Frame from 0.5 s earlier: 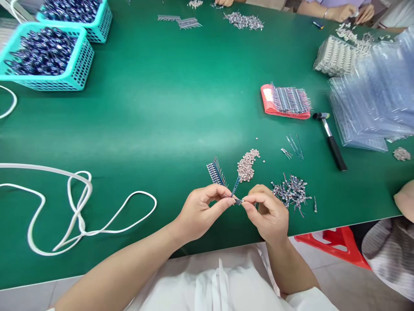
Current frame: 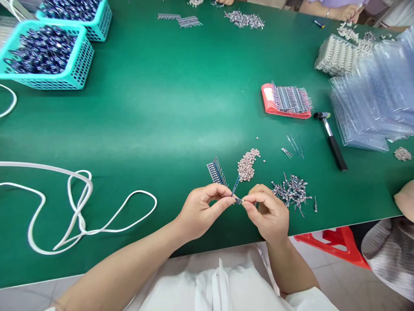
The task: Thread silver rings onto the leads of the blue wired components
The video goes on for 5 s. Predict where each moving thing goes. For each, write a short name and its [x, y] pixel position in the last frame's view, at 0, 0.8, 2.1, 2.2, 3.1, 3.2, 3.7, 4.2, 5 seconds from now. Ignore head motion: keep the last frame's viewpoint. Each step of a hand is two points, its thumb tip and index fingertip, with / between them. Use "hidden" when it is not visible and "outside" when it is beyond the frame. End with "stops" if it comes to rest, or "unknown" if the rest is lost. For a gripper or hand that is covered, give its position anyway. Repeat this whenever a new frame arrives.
blue wired component strip: [234, 192] [235, 193] [235, 192] [235, 192] [238, 197] [238, 197] [238, 198] [238, 199] [240, 201]
left hand: [234, 199]/[232, 201] [233, 200]/[233, 202] [234, 200]/[232, 202] [234, 200]/[232, 203] [234, 206]/[233, 210] [234, 207]/[233, 211] [234, 208]/[233, 214] [235, 208]/[234, 214] [235, 208]/[238, 209]
right hand: [245, 203]/[244, 203] [245, 202]/[243, 204] [245, 202]/[244, 205] [245, 202]/[244, 206] [243, 212]/[242, 209] [243, 213]/[242, 210] stops

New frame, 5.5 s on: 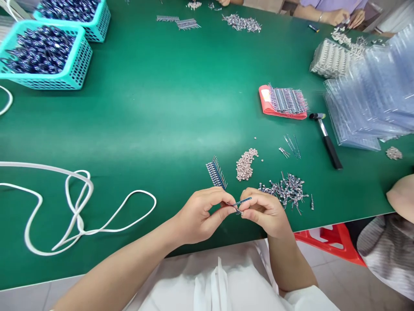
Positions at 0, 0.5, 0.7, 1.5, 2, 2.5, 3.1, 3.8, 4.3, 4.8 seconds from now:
blue wired component strip: [239, 203] [239, 204] [240, 204] [238, 204] [233, 191] [239, 202] [239, 196] [232, 185] [230, 181] [231, 179]
left hand: [232, 206]/[236, 211] [233, 207]/[236, 212] [233, 208]/[237, 213] [233, 207]/[236, 212] [235, 203]/[235, 203] [233, 203]/[240, 203] [234, 202]/[236, 203] [228, 194]/[227, 196] [228, 190]/[226, 191] [227, 189]/[225, 191]
right hand: [241, 214]/[240, 212] [242, 214]/[240, 212] [240, 212]/[240, 211] [239, 212]/[239, 209] [246, 202]/[242, 199] [242, 208]/[243, 202] [244, 206]/[242, 201] [258, 199]/[253, 202] [247, 186]/[239, 182] [250, 186]/[244, 185]

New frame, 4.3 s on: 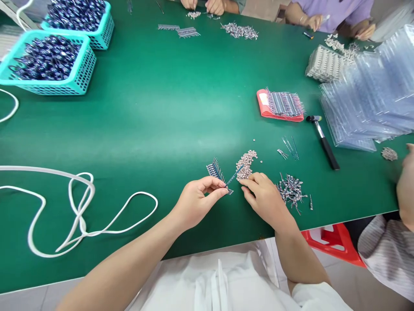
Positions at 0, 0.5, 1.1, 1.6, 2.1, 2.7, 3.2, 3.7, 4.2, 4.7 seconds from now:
blue wired component strip: [230, 181] [231, 180] [230, 180] [230, 179] [230, 180] [238, 204] [234, 196] [231, 188] stops
left hand: [228, 190]/[226, 191] [227, 190]/[225, 192] [227, 189]/[225, 190] [227, 188]/[225, 189] [227, 189]/[225, 190] [236, 209]/[237, 210] [237, 206]/[233, 206] [235, 200]/[229, 200] [237, 199]/[232, 197] [235, 199]/[232, 199]
right hand: [246, 186]/[239, 183] [250, 187]/[243, 186] [252, 185]/[247, 185] [244, 187]/[242, 188] [244, 184]/[242, 189] [247, 197]/[245, 196] [247, 196]/[244, 193] [245, 198]/[241, 194] [245, 201]/[245, 201] [245, 202]/[243, 200]

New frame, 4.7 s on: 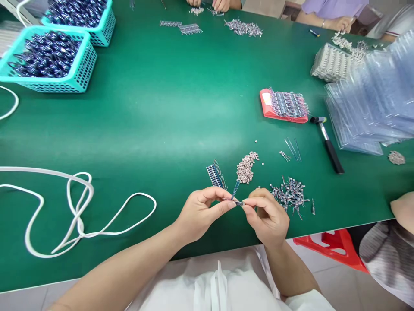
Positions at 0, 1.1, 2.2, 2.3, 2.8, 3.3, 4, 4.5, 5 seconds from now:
left hand: [235, 204]/[232, 203] [234, 204]/[232, 204] [234, 209]/[231, 212] [233, 208]/[230, 211] unknown

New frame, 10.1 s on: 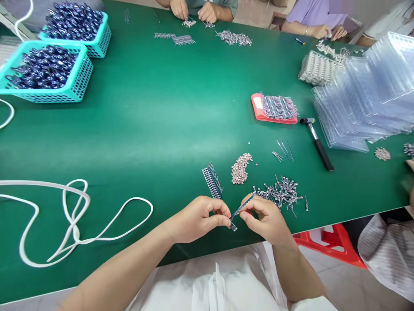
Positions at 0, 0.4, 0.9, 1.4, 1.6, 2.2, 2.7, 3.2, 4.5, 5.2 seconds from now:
blue wired component strip: [237, 212] [228, 189] [227, 188] [226, 186] [226, 186] [226, 184] [226, 185] [233, 200] [232, 205] [224, 189]
left hand: [230, 220]/[229, 225] [224, 200]/[222, 203] [223, 198]/[222, 202] [223, 197]/[221, 200] [222, 195]/[222, 200] [222, 195]/[220, 199] [223, 196]/[221, 199] [228, 207]/[227, 209] [231, 213]/[231, 214] [228, 198]/[224, 200]
right hand: [243, 213]/[241, 217] [256, 194]/[249, 193] [247, 192]/[241, 189] [246, 190]/[239, 187] [248, 190]/[241, 186] [247, 191]/[240, 187] [241, 189]/[238, 190] [240, 197]/[238, 201] [241, 197]/[238, 193] [241, 202]/[239, 202]

